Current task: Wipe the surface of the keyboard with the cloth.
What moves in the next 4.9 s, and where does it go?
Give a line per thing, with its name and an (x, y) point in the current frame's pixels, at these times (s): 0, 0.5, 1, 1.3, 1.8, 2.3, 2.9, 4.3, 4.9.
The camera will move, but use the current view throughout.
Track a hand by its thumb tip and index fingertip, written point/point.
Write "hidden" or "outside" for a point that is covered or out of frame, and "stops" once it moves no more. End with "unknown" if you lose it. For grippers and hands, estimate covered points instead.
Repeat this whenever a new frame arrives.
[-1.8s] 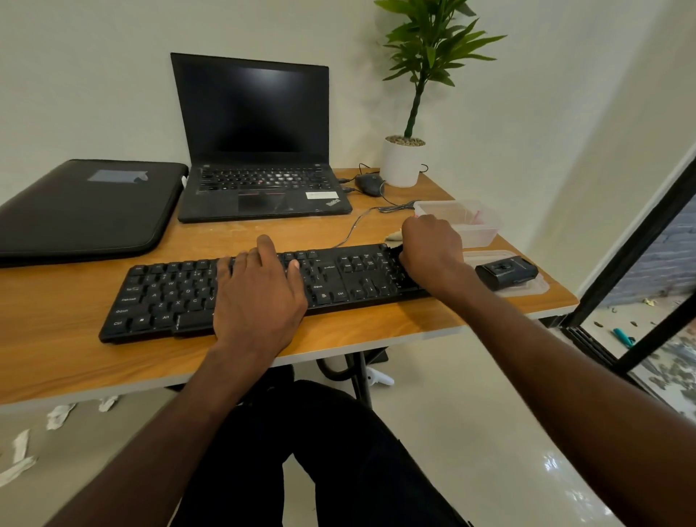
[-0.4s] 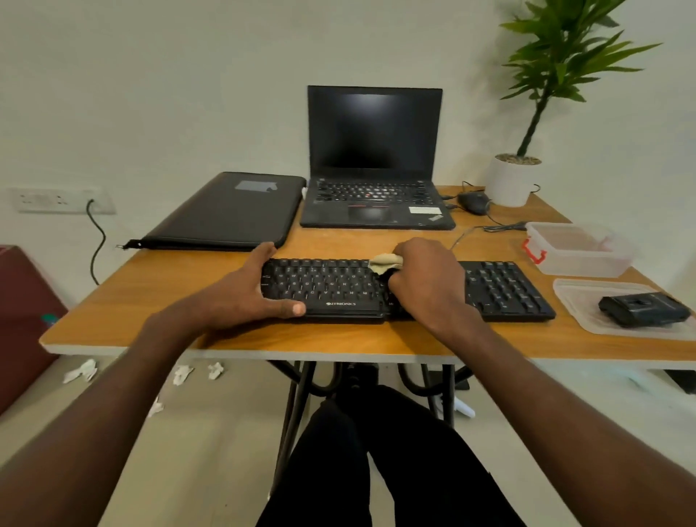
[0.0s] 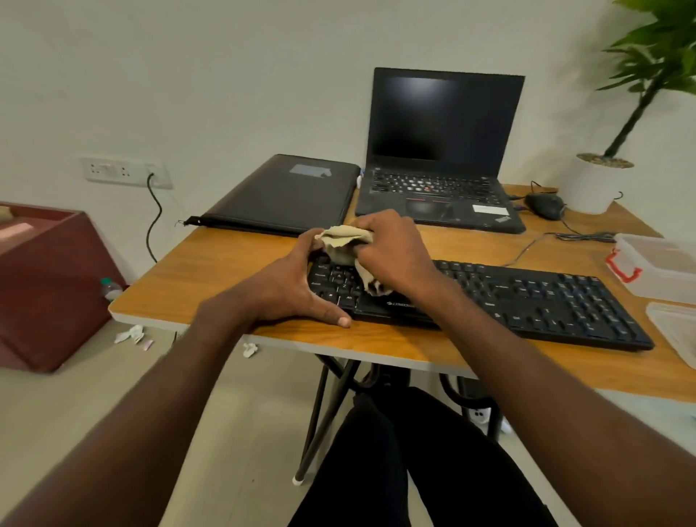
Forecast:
crumpled beige cloth: (348, 248) (333, 247) (331, 246) (330, 240) (330, 248) (341, 252) (348, 250) (372, 247) (378, 252)
left hand: (348, 327)/(333, 232) (353, 322)/(325, 225) (354, 322)/(323, 224) (354, 321)/(326, 230) (354, 322)/(324, 225) (355, 320)/(322, 224) (352, 321)/(324, 226) (357, 240)/(338, 221) (354, 248)/(344, 234)
right hand: (343, 246)/(338, 237) (330, 252)/(340, 241) (329, 255)/(327, 244) (339, 238)/(335, 233) (337, 252)/(322, 247) (350, 250)/(348, 239) (344, 252)/(347, 244) (377, 249)/(370, 240) (384, 257)/(373, 245)

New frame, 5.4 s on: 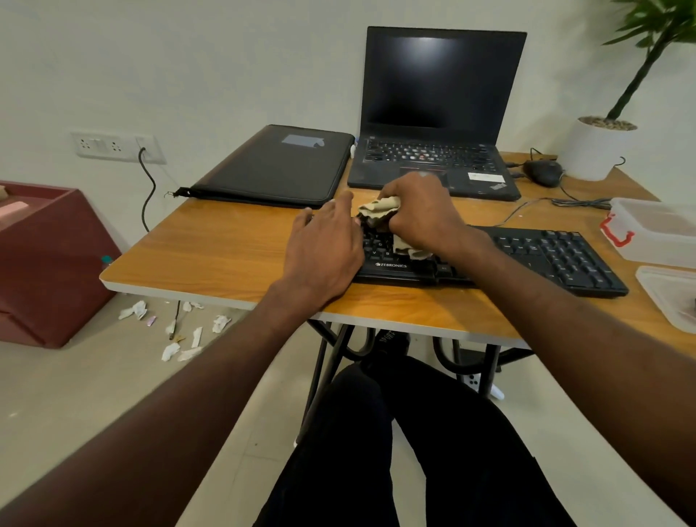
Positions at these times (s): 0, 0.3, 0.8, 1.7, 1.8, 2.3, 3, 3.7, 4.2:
crumpled beige cloth: (384, 215) (396, 221) (392, 210) (405, 216) (411, 215) (439, 222) (442, 221) (477, 225) (482, 229)
left hand: (352, 216)/(346, 197) (352, 219)/(349, 205) (351, 219)/(350, 214) (353, 218)/(350, 214) (358, 218)/(352, 214) (363, 219)/(351, 217) (365, 219)/(359, 229) stops
right hand: (386, 219)/(377, 204) (394, 222)/(385, 203) (386, 211)/(384, 200) (398, 218)/(401, 203) (406, 221)/(404, 205) (435, 225)/(434, 205) (439, 222)/(436, 205) (478, 217)/(486, 208) (483, 226)/(479, 214)

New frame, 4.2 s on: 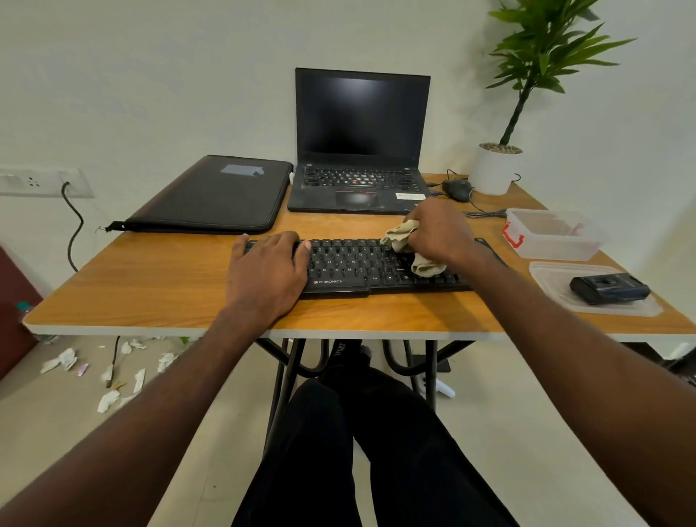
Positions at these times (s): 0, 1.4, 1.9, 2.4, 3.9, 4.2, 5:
crumpled beige cloth: (407, 241) (250, 247) (278, 248) (277, 242) (329, 240) (373, 245) (401, 250)
left hand: (303, 240)/(298, 248) (273, 299)/(241, 223) (275, 296)/(247, 227) (277, 296)/(252, 224) (325, 281)/(281, 225) stops
right hand: (407, 239)/(403, 228) (253, 251)/(242, 247) (271, 246)/(274, 229) (278, 245)/(273, 235) (340, 242)/(331, 228) (371, 245)/(370, 228) (403, 250)/(411, 242)

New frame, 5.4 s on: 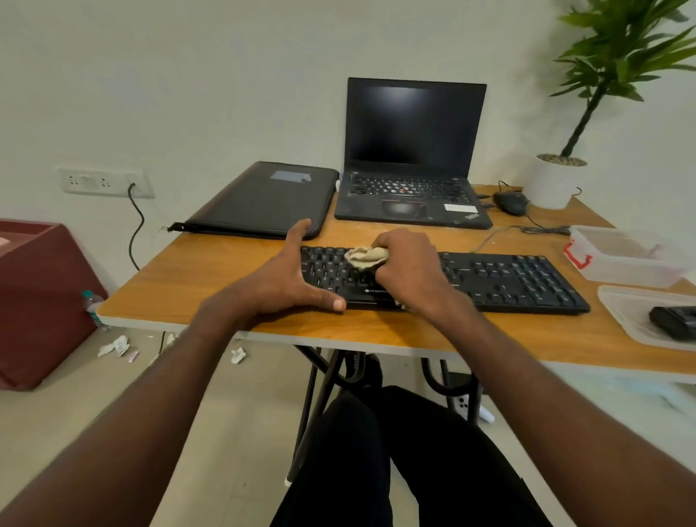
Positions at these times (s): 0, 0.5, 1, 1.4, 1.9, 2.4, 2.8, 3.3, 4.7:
crumpled beige cloth: (368, 259) (292, 261) (376, 259) (480, 262) (476, 256) (474, 257) (480, 252) (476, 263) (489, 254)
left hand: (344, 310)/(315, 226) (325, 314)/(295, 228) (328, 315)/(307, 236) (358, 282)/(322, 227) (460, 266)/(423, 243) (448, 266)/(421, 255) (447, 267)/(421, 258) (446, 266)/(420, 257) (462, 272)/(451, 262)
right hand: (380, 268)/(372, 256) (298, 264)/(287, 246) (389, 261)/(374, 246) (483, 257)/(477, 234) (489, 268)/(478, 237) (475, 266)/(469, 245) (480, 261)/(475, 243) (477, 266)/(470, 260) (485, 258)/(482, 243)

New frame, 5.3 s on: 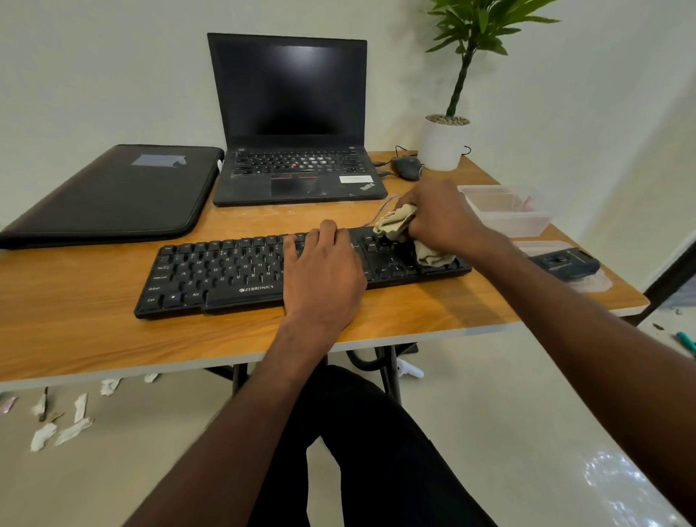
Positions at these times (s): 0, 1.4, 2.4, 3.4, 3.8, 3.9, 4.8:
crumpled beige cloth: (403, 228) (434, 217) (436, 225) (431, 218) (451, 247) (460, 250) (432, 252)
left hand: (347, 249)/(339, 240) (356, 237)/(349, 240) (385, 246)/(364, 244) (384, 248)/(363, 245) (385, 247)/(364, 245) (382, 246)/(364, 244) (376, 245)/(362, 248)
right hand: (399, 233)/(393, 215) (424, 221)/(426, 202) (451, 227)/(448, 216) (445, 218)/(444, 208) (460, 255)/(449, 243) (463, 252)/(455, 240) (437, 246)/(424, 237)

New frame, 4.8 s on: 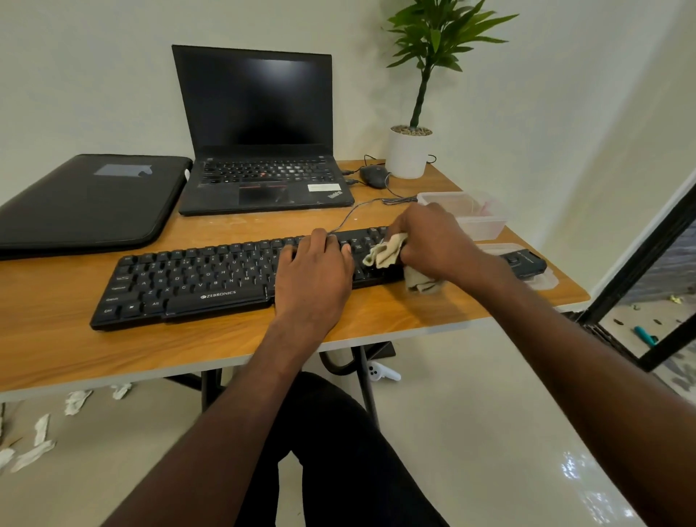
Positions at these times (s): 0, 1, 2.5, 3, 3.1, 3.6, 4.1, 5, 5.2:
crumpled beige cloth: (394, 255) (418, 249) (135, 274) (114, 268) (129, 264) (162, 269) (157, 267) (257, 259) (214, 265)
left hand: (339, 249)/(328, 253) (342, 248)/(331, 248) (146, 328)/(104, 230) (145, 325)/(105, 234) (146, 326)/(107, 235) (146, 325)/(113, 239) (145, 325)/(115, 243) (172, 327)/(143, 229) (181, 321)/(143, 230)
right hand: (398, 250)/(386, 241) (415, 250)/(422, 239) (129, 273)/(130, 263) (119, 270)/(108, 270) (124, 272)/(116, 265) (146, 264)/(149, 247) (148, 268)/(150, 257) (236, 254)/(234, 238) (214, 266)/(211, 249)

